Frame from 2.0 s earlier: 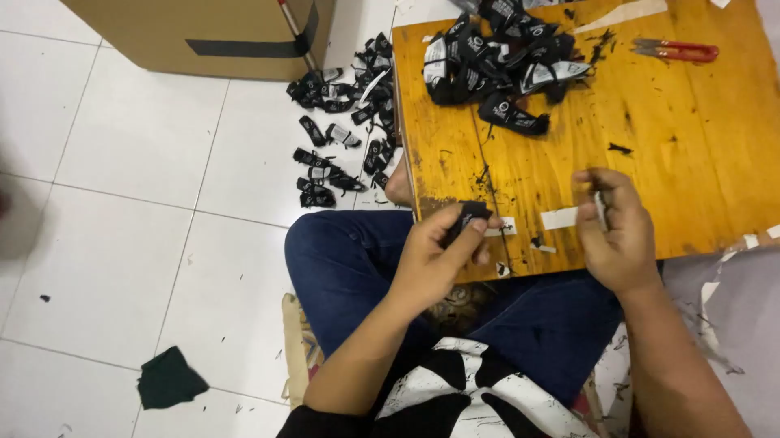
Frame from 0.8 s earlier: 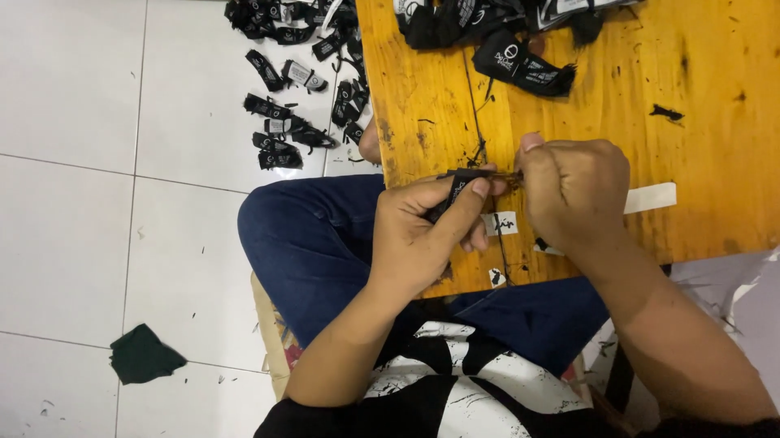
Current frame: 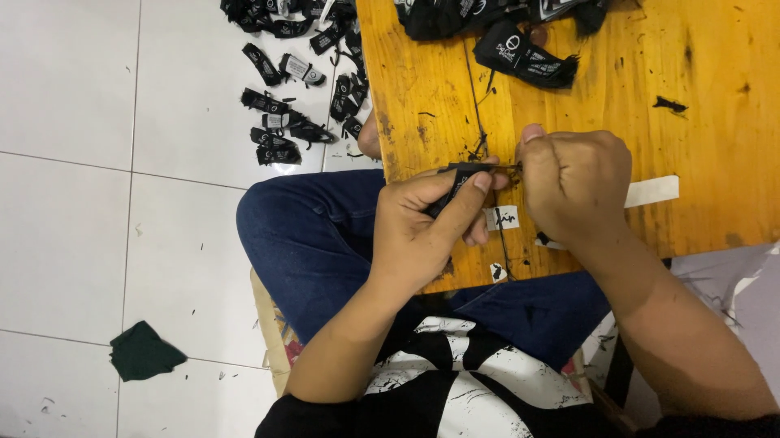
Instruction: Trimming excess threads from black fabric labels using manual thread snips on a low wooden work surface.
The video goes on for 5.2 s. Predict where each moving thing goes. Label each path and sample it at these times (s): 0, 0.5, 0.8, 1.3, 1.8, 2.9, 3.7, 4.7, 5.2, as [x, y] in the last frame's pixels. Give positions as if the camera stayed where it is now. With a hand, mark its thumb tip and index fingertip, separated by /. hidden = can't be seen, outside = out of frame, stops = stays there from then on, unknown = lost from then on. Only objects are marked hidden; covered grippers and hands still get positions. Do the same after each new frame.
bunch of black fabric labels: [455, 184] [455, 185] [454, 185] [456, 185] [454, 185] [454, 185] [462, 187] [472, 189] [474, 189]
left hand: [490, 180]/[505, 176] [491, 180]/[507, 185] [488, 180]/[507, 183] [490, 181]/[506, 177] [490, 180]/[509, 178] [490, 180]/[505, 181] [495, 178]/[511, 196] [505, 184]/[518, 208] [506, 184]/[517, 215]

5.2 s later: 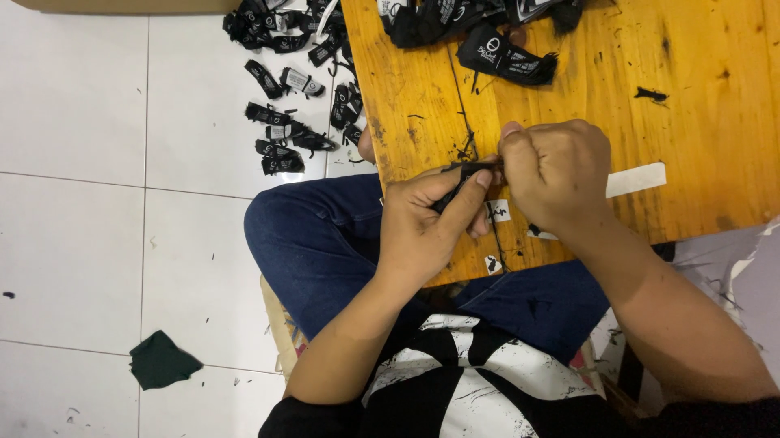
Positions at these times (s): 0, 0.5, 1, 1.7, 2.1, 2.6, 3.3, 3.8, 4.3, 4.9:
bunch of black fabric labels: [458, 183] [460, 183] [461, 183] [461, 188] [464, 195] [464, 195] [470, 200] [468, 201] [471, 209] [463, 195]
dark metal thread snips: [500, 164] [499, 165] [503, 164] [519, 154] [556, 209] [550, 173] [554, 170] [553, 174] [555, 176] [571, 145]
left hand: [488, 176]/[500, 205] [489, 176]/[502, 189] [489, 176]/[502, 183] [492, 185]/[505, 185] [461, 175]/[473, 137] [463, 189]/[439, 122] [456, 177]/[472, 168] [472, 184]/[461, 199] [456, 177]/[473, 181] [489, 194]/[497, 210]
right hand: [521, 123]/[531, 189] [523, 125]/[531, 188] [526, 120]/[535, 192] [541, 105]/[530, 181] [477, 214]/[476, 208] [474, 179]/[488, 162] [487, 171]/[490, 163] [483, 183]/[491, 173] [481, 189]/[486, 180] [504, 151]/[498, 153]

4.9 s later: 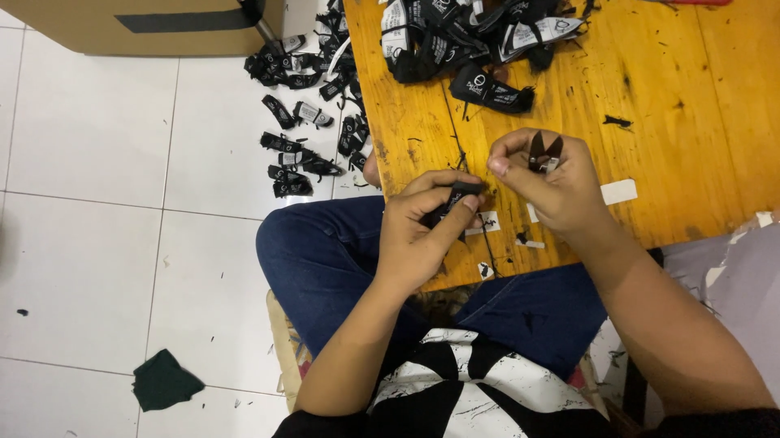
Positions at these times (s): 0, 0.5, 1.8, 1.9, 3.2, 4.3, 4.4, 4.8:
dark metal thread snips: [544, 158] [532, 165] [486, 180] stops
left hand: [476, 199]/[482, 213] [473, 196]/[481, 208] [468, 188]/[471, 207] [468, 187]/[471, 204] [471, 187]/[476, 198] [476, 189]/[479, 203] stops
right hand: [488, 164]/[483, 166] [478, 176]/[477, 173] [504, 141]/[529, 200] [504, 141]/[529, 200] [504, 138]/[523, 203] [506, 149]/[526, 206] [505, 149]/[524, 205] [500, 148]/[525, 205]

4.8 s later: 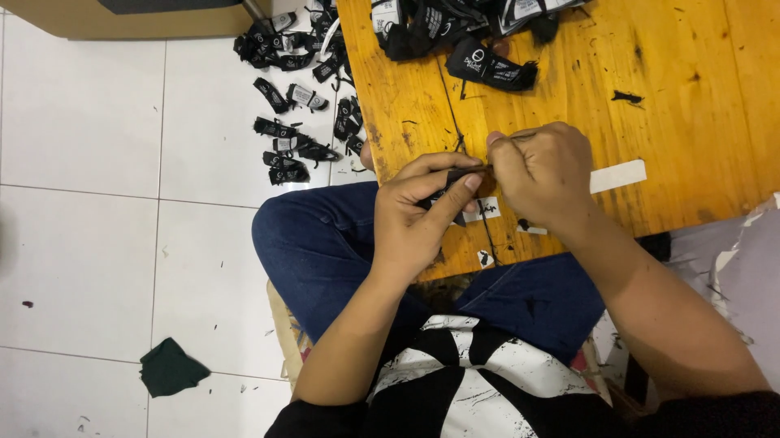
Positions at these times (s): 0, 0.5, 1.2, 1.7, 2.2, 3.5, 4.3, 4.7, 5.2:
bunch of black fabric labels: [448, 189] [449, 189] [449, 189] [450, 189] [455, 191] [434, 206] [375, 90] [382, 95] [395, 87]
dark metal thread snips: [489, 168] [489, 168] [489, 168] [490, 169] [490, 170] [538, 156] [461, 69] [471, 69] [469, 50]
left hand: [479, 177]/[479, 194] [480, 178]/[480, 194] [481, 179]/[482, 195] [479, 180]/[481, 196] [487, 181]/[488, 197] [404, 172]/[466, 197] [378, 78]/[327, 13] [382, 73]/[366, 48] [381, 64]/[392, 74]
right hand: [500, 129]/[527, 191] [501, 128]/[527, 192] [504, 128]/[524, 192] [505, 131]/[526, 193] [504, 130]/[522, 191] [478, 199]/[478, 141] [397, 96]/[399, 61] [418, 97]/[418, 83] [402, 80]/[402, 68]

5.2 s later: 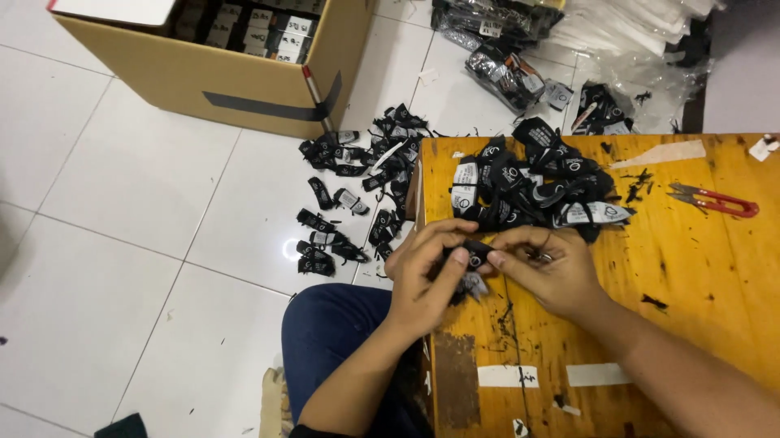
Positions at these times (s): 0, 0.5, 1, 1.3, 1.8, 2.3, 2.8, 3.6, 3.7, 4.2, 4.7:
bunch of black fabric labels: [470, 265] [465, 282] [467, 286] [471, 268] [476, 252] [463, 252] stops
dark metal thread snips: [539, 255] [530, 267] [539, 281] [555, 278] [541, 250] [507, 248] [507, 256] stops
left hand: [466, 250]/[469, 254] [455, 263]/[462, 278] [459, 263]/[462, 279] [461, 241]/[468, 237] [494, 257]/[483, 241] [476, 239]/[481, 229] [481, 243]/[486, 238] [485, 247]/[491, 233] [483, 246]/[490, 232] stops
right hand: [476, 260]/[479, 251] [478, 281]/[481, 269] [481, 284]/[482, 277] [492, 265]/[491, 262] [500, 249]/[500, 238] [517, 239]/[519, 282] [513, 248]/[520, 288] stops

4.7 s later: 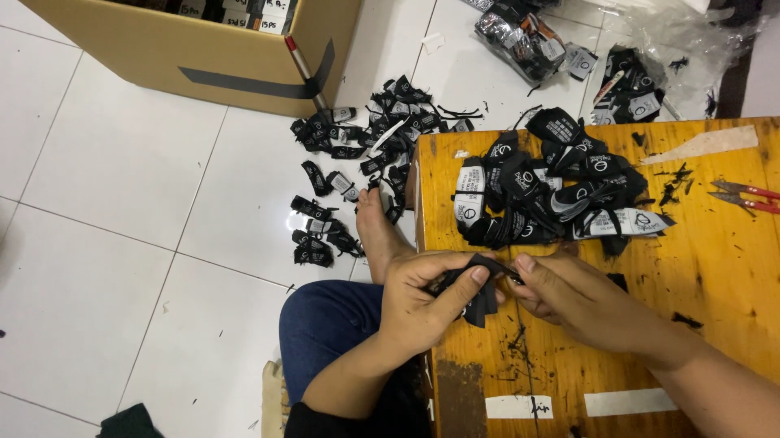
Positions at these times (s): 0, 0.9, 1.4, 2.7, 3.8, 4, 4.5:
dark metal thread snips: [514, 276] [513, 276] [513, 276] [514, 280] [558, 288] [568, 260] [575, 296]
left hand: [485, 274]/[497, 262] [484, 274]/[495, 264] [484, 276]/[497, 267] [494, 280]/[503, 271] [491, 292]/[473, 263] [497, 293]/[472, 268] [498, 294]/[468, 264]
right hand: [519, 267]/[533, 312] [517, 265]/[534, 312] [515, 265]/[528, 309] [510, 263]/[528, 312] [509, 307]/[503, 304] [511, 286]/[518, 273] [502, 303]/[508, 298]

